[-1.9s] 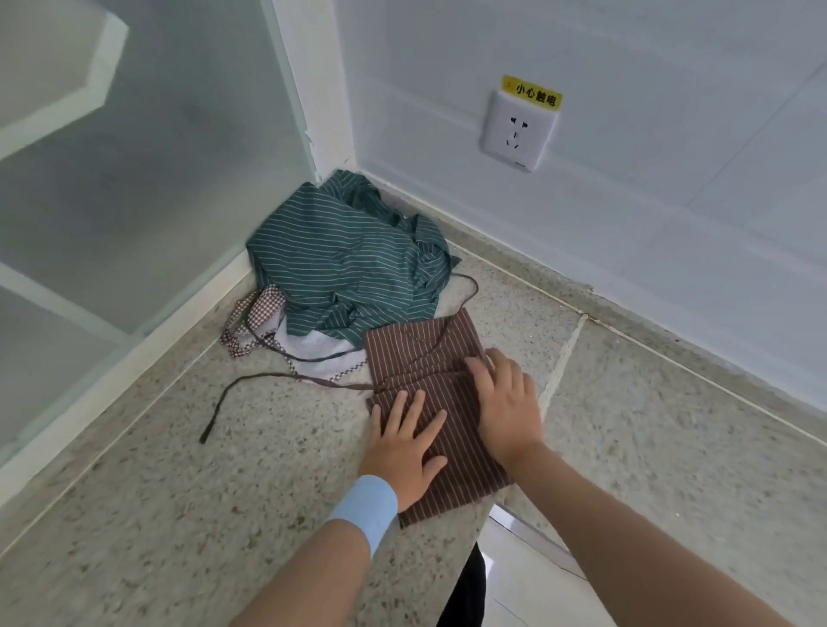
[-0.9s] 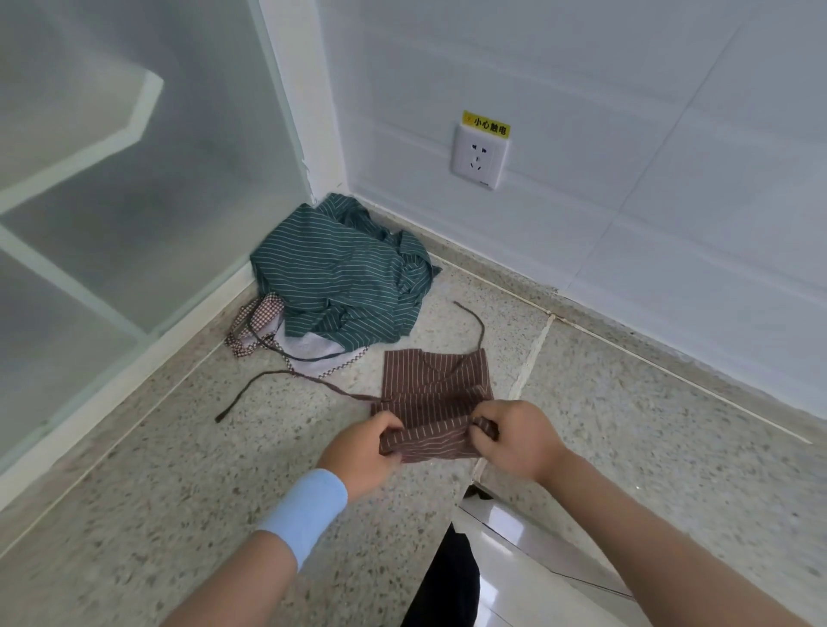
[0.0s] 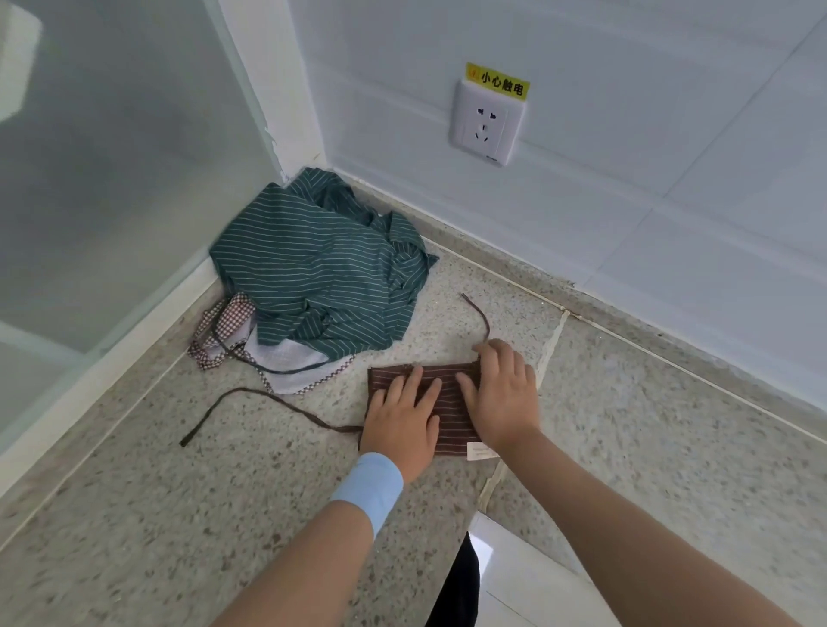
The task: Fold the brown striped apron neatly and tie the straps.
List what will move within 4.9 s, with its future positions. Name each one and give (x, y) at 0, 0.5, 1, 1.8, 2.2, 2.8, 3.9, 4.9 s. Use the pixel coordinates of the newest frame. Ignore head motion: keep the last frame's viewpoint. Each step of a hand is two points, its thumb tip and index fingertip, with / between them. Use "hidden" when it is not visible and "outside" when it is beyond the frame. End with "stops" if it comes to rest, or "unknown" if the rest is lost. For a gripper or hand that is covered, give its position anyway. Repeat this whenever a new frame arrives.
brown striped apron: (437, 410) (424, 414) (430, 415) (432, 419) (430, 413) (427, 420) (434, 421) (454, 435)
left hand: (435, 410)/(434, 376) (422, 421)/(410, 382) (426, 463)/(408, 441) (413, 447)/(426, 424) (423, 458)/(415, 432) (395, 413)/(386, 403) (426, 448)/(435, 424) (527, 471)/(519, 391)
right hand: (464, 371)/(479, 352) (447, 393)/(446, 353) (467, 465)/(469, 440) (471, 428)/(459, 411) (468, 448)/(463, 425) (466, 405)/(461, 395) (482, 382)/(459, 348) (490, 389)/(441, 381)

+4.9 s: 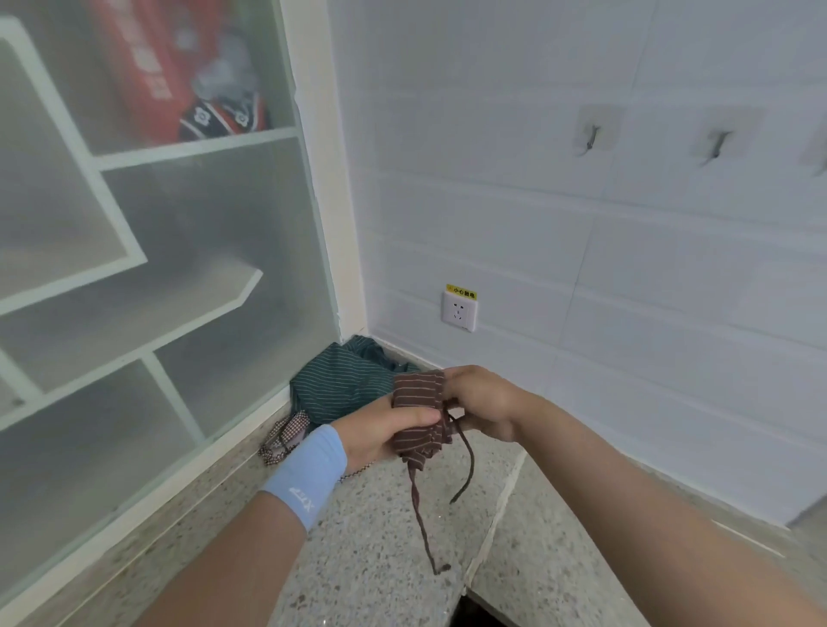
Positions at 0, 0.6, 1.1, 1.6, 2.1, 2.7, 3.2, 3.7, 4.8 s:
brown striped apron: (420, 416) (407, 391) (396, 379) (396, 394) (418, 431) (390, 387) (426, 472) (410, 469) (366, 431)
left hand: (441, 415)/(448, 403) (427, 401)/(434, 391) (413, 394)/(409, 383) (405, 419)/(391, 403) (435, 442)/(425, 404) (367, 357)/(391, 365) (426, 437)/(445, 417) (397, 436)/(395, 458) (336, 412)/(356, 406)
right hand: (434, 398)/(416, 398) (436, 371)/(435, 406) (450, 379)/(445, 397) (439, 415)/(432, 426) (406, 387)/(406, 385) (383, 462)/(353, 460) (450, 441)/(455, 449) (415, 422)/(412, 436) (383, 451)/(374, 445)

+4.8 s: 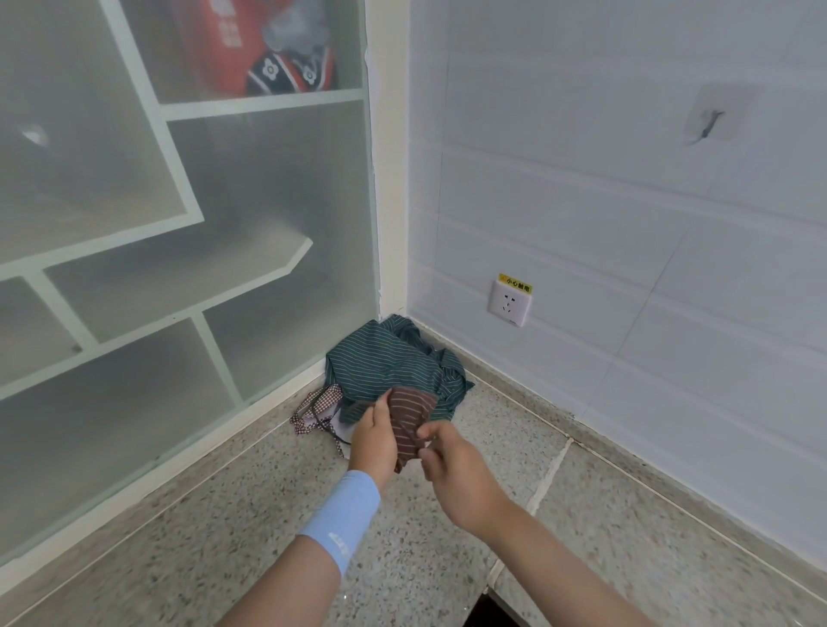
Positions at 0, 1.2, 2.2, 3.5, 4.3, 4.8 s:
brown striped apron: (410, 423) (413, 525) (435, 548) (424, 564) (431, 571) (423, 540)
left hand: (380, 398)/(399, 394) (398, 518)/(408, 518) (428, 532)/(422, 541) (396, 600)/(411, 572) (424, 551)/(430, 540) (394, 545)/(402, 531)
right hand: (427, 447)/(418, 439) (420, 527)/(417, 499) (439, 532)/(428, 531) (432, 552)/(427, 561) (435, 540)/(430, 548) (430, 529)/(429, 539)

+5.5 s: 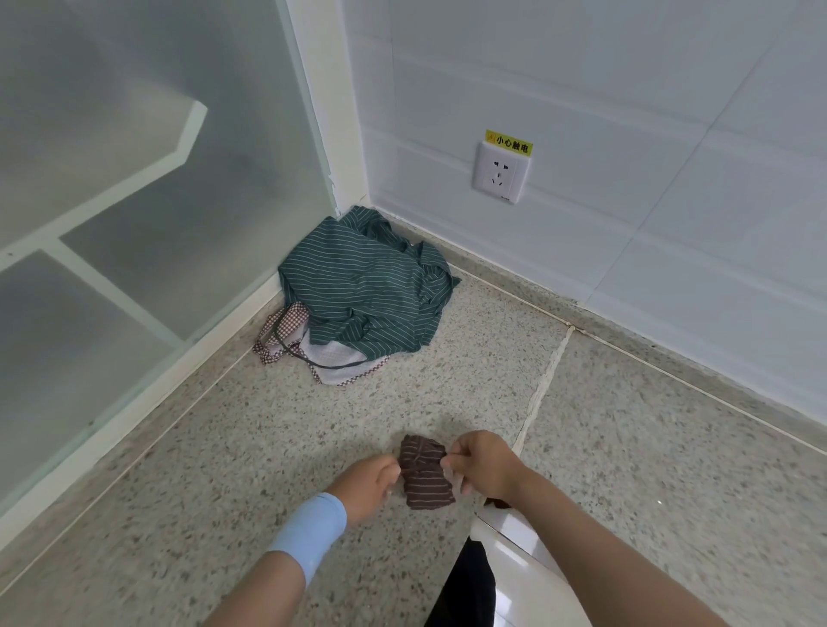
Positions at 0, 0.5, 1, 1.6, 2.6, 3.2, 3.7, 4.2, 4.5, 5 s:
brown striped apron: (425, 472) (425, 464) (419, 466) (412, 448) (417, 451) (412, 449) (436, 419) (657, 358) outside (781, 379)
left hand: (396, 466)/(394, 488) (423, 457)/(408, 482) (422, 484)/(401, 487) (414, 456)/(392, 432) (408, 458)/(390, 479) (414, 459)/(390, 437) (448, 429)/(417, 393) (683, 337)/(652, 328) outside (776, 343)/(749, 336)
right hand: (444, 461)/(452, 472) (434, 456)/(448, 472) (428, 475)/(440, 480) (427, 456)/(427, 458) (443, 443)/(452, 457) (447, 438)/(441, 418) (440, 394)/(445, 401) (684, 324)/(686, 332) outside (826, 369)/(824, 384)

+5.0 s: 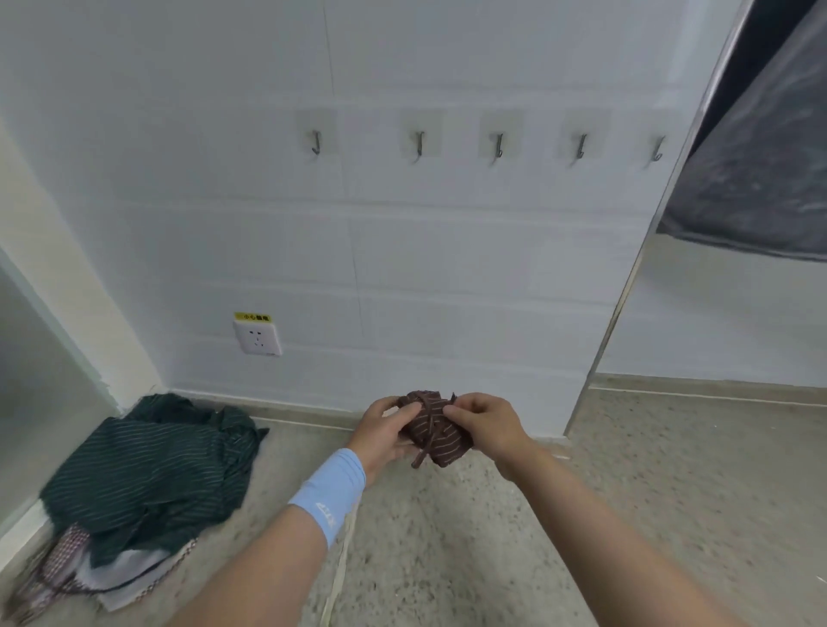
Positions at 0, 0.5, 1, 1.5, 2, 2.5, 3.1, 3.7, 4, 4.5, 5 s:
brown striped apron: (434, 427) (409, 512) (393, 526) (396, 561) (400, 561) (401, 567) (403, 580) (413, 582) (415, 587) (413, 585) (438, 411)
left hand: (419, 406)/(418, 404) (398, 520)/(402, 506) (383, 516)/(385, 514) (385, 537)/(386, 543) (392, 541)/(394, 538) (396, 544)/(400, 544) (395, 544)/(399, 546) (391, 549)/(393, 557) (390, 560)/(392, 568) (411, 585)/(411, 551) (440, 379)/(446, 380)
right hand: (447, 411)/(451, 421) (418, 501)/(427, 512) (394, 534)/(389, 535) (388, 521)/(392, 528) (401, 532)/(395, 536) (407, 543)/(406, 543) (408, 548)/(404, 559) (422, 552)/(412, 556) (424, 557)/(419, 564) (424, 562)/(415, 558) (452, 379)/(456, 386)

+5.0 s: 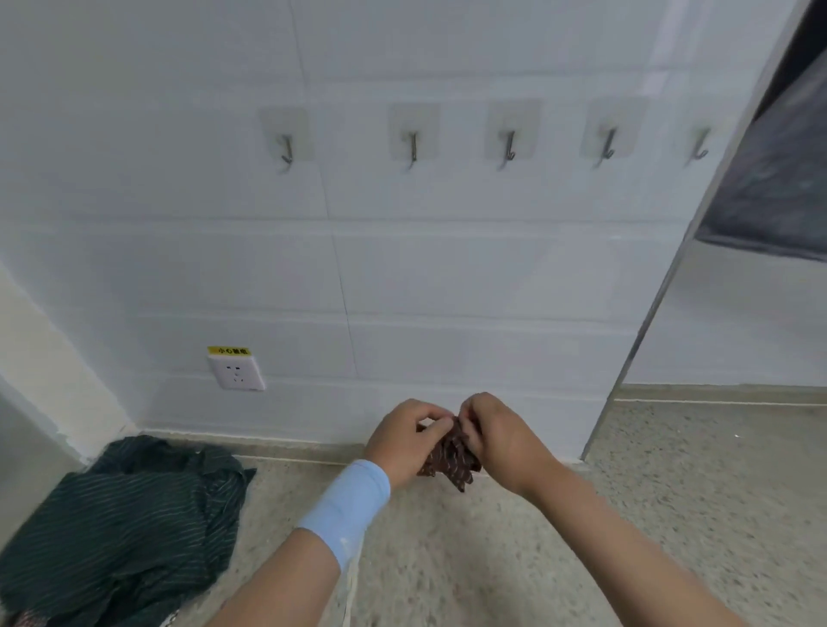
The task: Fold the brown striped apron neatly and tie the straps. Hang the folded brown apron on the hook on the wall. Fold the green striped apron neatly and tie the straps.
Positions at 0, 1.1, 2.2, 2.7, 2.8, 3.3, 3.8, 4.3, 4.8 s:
brown striped apron: (448, 455) (286, 198) (285, 206) stops
green striped apron: (129, 530) (129, 530) (129, 530) (129, 530) (129, 530) (131, 523) (108, 524) (103, 518) outside
left hand: (449, 420)/(457, 421) (260, 148)/(269, 146) (237, 183)/(232, 179) (145, 421)/(154, 436) (124, 476)/(132, 492) (103, 590)/(109, 569) (84, 534)/(74, 510) (6, 465)/(17, 462) (23, 436)/(70, 454)
right hand: (464, 419)/(468, 427) (293, 131)/(299, 154) (308, 173)/(311, 153) (190, 436)/(194, 448) (181, 476)/(189, 497) (182, 576)/(151, 528) (144, 447)/(130, 459) (185, 396)/(171, 405) (80, 600)/(54, 480)

